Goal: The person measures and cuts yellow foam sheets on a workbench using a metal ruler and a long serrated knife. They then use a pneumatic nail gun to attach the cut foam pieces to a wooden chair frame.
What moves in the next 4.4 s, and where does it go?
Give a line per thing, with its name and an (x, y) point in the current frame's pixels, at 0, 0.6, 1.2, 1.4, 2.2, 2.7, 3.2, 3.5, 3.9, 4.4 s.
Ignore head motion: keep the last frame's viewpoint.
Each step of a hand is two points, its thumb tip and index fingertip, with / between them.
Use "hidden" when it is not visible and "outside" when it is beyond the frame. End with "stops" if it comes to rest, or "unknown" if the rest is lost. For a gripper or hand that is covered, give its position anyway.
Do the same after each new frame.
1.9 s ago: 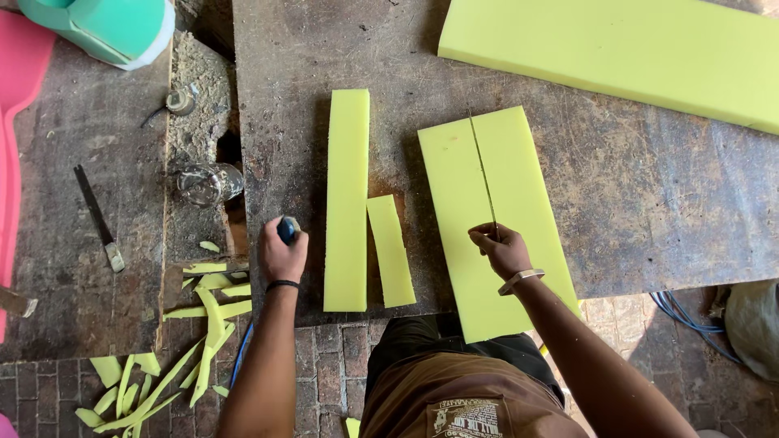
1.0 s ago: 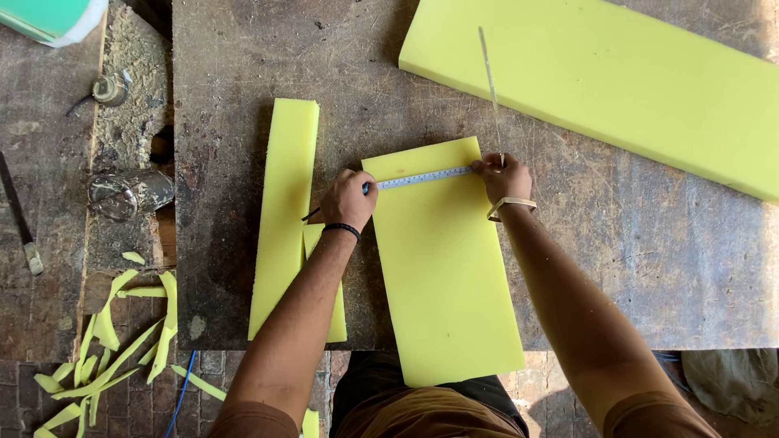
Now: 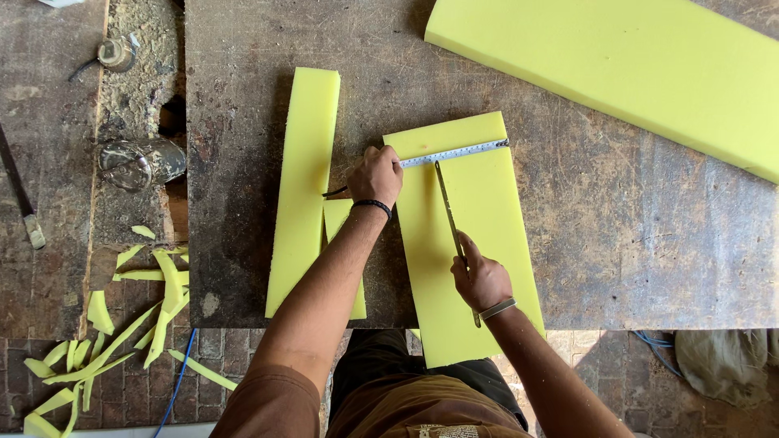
blue tape measure: (397, 165) (397, 164) (397, 163) (397, 163) (419, 291) (421, 291) (423, 291) (424, 287) (410, 283) hidden
long metal saw blade: (456, 241) (452, 239) (456, 250) (483, 285) (509, 368) (470, 359) (471, 362) (473, 361) (484, 381) (494, 237)
left hand: (395, 165)/(391, 166) (396, 164)/(392, 165) (396, 161)/(392, 162) (400, 160)/(397, 160) (414, 284)/(410, 279) (418, 282)/(411, 276) (420, 283)/(413, 278) (420, 282)/(414, 275) (417, 271)/(414, 270) (370, 198)/(354, 178)
right hand: (457, 259)/(461, 232) (453, 257)/(453, 231) (457, 270)/(456, 244) (479, 300)/(485, 272) (504, 388)/(515, 358) (471, 381)/(473, 354) (470, 379)/(472, 353) (473, 378)/(472, 354) (484, 407)/(492, 385) (478, 307)/(483, 283)

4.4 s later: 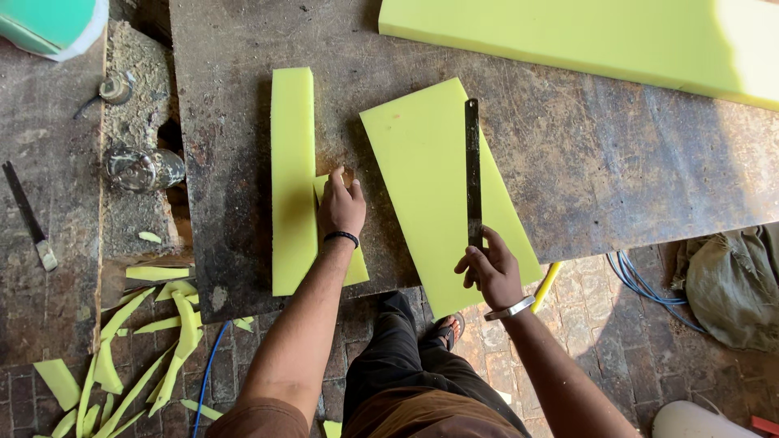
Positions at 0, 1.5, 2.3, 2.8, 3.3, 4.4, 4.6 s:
long metal saw blade: (473, 185) (440, 216) (454, 243) (474, 314) (483, 312) (596, 277) (598, 302)
wide yellow foam block: (448, 197) (448, 197) (448, 197) (448, 197) (448, 197) (523, 142) (522, 142)
narrow yellow foam strip: hidden (410, 204) (410, 204) (410, 204) (415, 211) (327, 164) (327, 164)
left hand: (356, 176)/(338, 162) (400, 159)/(401, 129) (442, 271)/(419, 196) (431, 266)/(413, 193) (420, 259)/(406, 200) (485, 188)/(535, 133) (487, 183)/(538, 127)
right hand: (473, 252)/(473, 233) (449, 245)/(448, 222) (465, 280)/(463, 258) (484, 348)/(482, 321) (491, 340)/(492, 312) (572, 330)/(565, 326) (568, 350)/(559, 348)

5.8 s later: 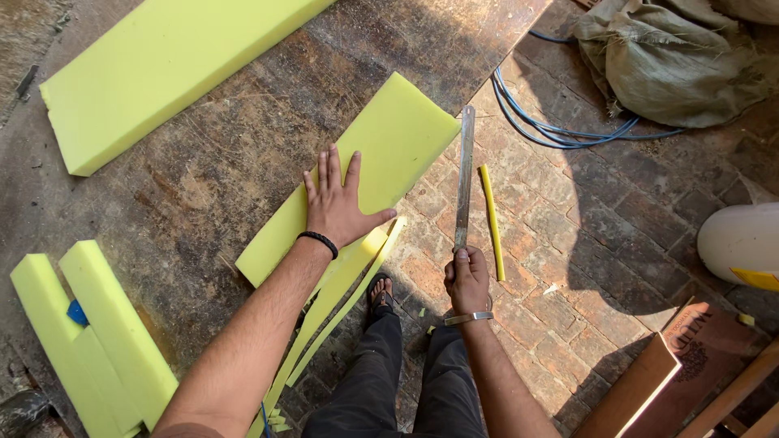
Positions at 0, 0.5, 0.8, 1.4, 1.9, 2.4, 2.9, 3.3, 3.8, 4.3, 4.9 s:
long metal saw blade: (465, 183) (452, 145) (446, 128) (406, 197) (378, 237) (360, 254) (334, 286) (314, 299) (319, 291) (424, 294) (445, 267)
wide yellow foam block: (349, 189) (347, 184) (346, 185) (351, 181) (359, 184) (357, 181) (346, 194) (346, 199) (362, 186) (326, 183) (276, 234)
left hand: (388, 217)/(355, 153) (420, 152)/(417, 113) (420, 154)/(417, 115) (423, 147)/(419, 105) (416, 130)/(404, 82) (362, 214)/(366, 175) (361, 208)/(356, 158) (325, 196)/(318, 137) (304, 172)/(321, 132) (288, 204)/(299, 192) (303, 217)/(233, 173)
right hand: (460, 247)/(452, 251) (439, 218)/(432, 222) (432, 201)/(425, 206) (396, 245)/(388, 251) (367, 286)/(361, 288) (346, 294)/(341, 297) (322, 317)/(317, 322) (296, 343)/(289, 348) (301, 364)/(294, 364) (386, 344)/(379, 343) (415, 321)/(409, 323)

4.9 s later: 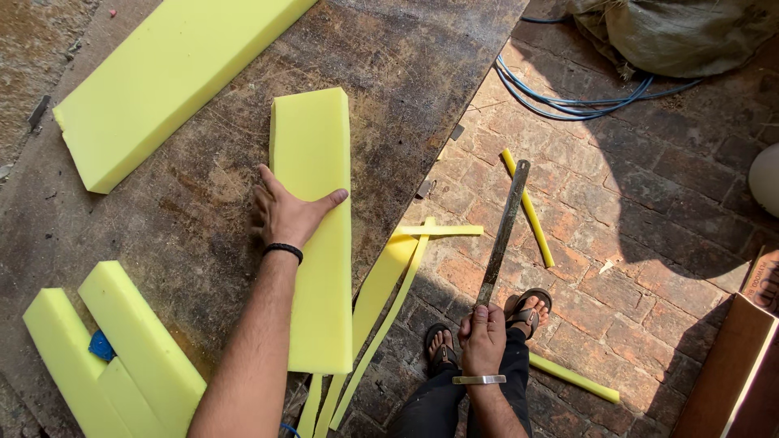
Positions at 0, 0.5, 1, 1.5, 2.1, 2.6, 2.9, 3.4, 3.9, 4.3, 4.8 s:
long metal saw blade: (504, 236) (512, 173) (490, 48) (473, 64) (430, 208) (412, 234) (402, 221) (374, 314) (366, 313) (456, 323) (419, 162)
wide yellow foam block: (313, 229) (388, 181) (385, 190) (388, 186) (394, 169) (393, 160) (396, 163) (394, 169) (419, 145) (414, 155) (405, 153)
left hand: (344, 198)/(264, 160) (435, 140)/(383, 82) (452, 89)/(445, 48) (452, 90)/(444, 49) (456, 87)/(432, 35) (408, 193)/(396, 150) (392, 171)/(386, 128) (385, 161)/(384, 112) (361, 144)/(374, 108) (371, 158)/(379, 142) (366, 280)/(373, 241)
right hand: (481, 303)/(475, 306) (491, 251)/(482, 255) (472, 131)/(464, 139) (454, 158)/(446, 168) (426, 258)/(419, 262) (407, 274)/(402, 282) (397, 287)/(391, 293) (368, 359)/(366, 371) (358, 380)/(354, 390) (476, 394)/(471, 398) (479, 234)/(478, 231)

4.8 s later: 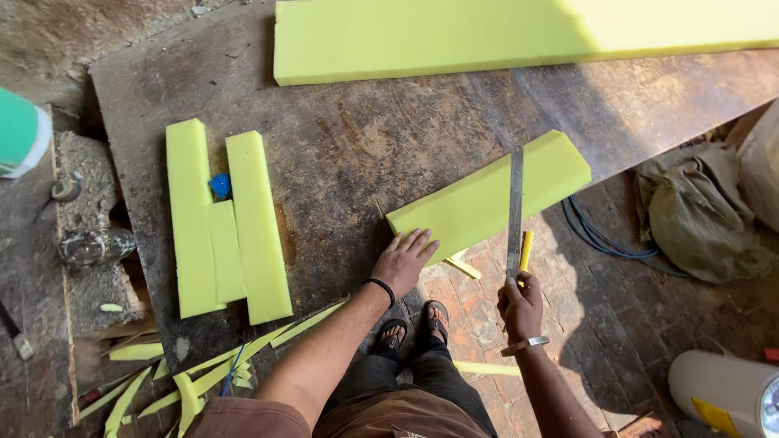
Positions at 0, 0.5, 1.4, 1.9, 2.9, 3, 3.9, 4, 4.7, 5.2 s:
long metal saw blade: (515, 217) (383, 152) (330, 165) stops
wide yellow foam block: (491, 197) (503, 195) (498, 205) (498, 205) (498, 205) (498, 205) (484, 158) (479, 144) (468, 201) (461, 201)
metal spray gun with canister: (95, 248) (95, 248) (118, 237) (84, 267) (320, 246) (396, 259) (605, 299) (602, 290) (606, 266) (608, 247)
left hand: (416, 259)/(438, 239) (427, 261)/(431, 258) (152, 236)/(80, 218) (126, 269)/(32, 236) (117, 287)/(121, 182) (227, 275)/(250, 191) (410, 181)/(434, 162) (399, 183)/(426, 161) (453, 232)/(457, 202) (485, 206)/(497, 182)
right hand: (509, 279)/(508, 277) (418, 207)/(418, 203) (286, 273)/(299, 256) (239, 300)/(250, 280) (300, 309)/(326, 278) (360, 322)/(386, 288) (548, 343)/(569, 324) (545, 332)/(559, 313) (542, 303)/(557, 286) (546, 283)/(568, 266)

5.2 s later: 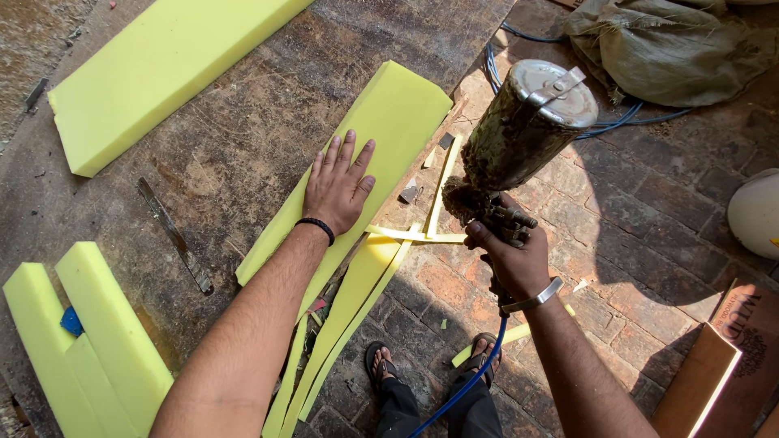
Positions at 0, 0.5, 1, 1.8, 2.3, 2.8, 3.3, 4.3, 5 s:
wide yellow foam block: (347, 185) (345, 189) (342, 192) (352, 185) (345, 187) (342, 190) (356, 182) (346, 193) (298, 222)
metal spray gun with canister: (521, 140) (551, 131) (585, 126) (477, 222) (431, 261) (407, 290) (470, 252) (588, 160) (564, 223)
left hand: (370, 176)/(369, 141) (369, 177)/(368, 142) (369, 177)/(367, 142) (314, 241)/(316, 206) (318, 230)/(319, 197) (321, 223)/(325, 191) (310, 228)/(319, 196) (338, 183)/(296, 156) (360, 212)/(369, 219)
right hand: (474, 227)/(498, 188) (491, 218)/(515, 184) (506, 205)/(531, 173) (430, 301)/(441, 267) (395, 343)/(406, 313) (373, 374)/(385, 341) (410, 332)/(425, 298) (509, 240)/(535, 202) (499, 291)/(524, 259)

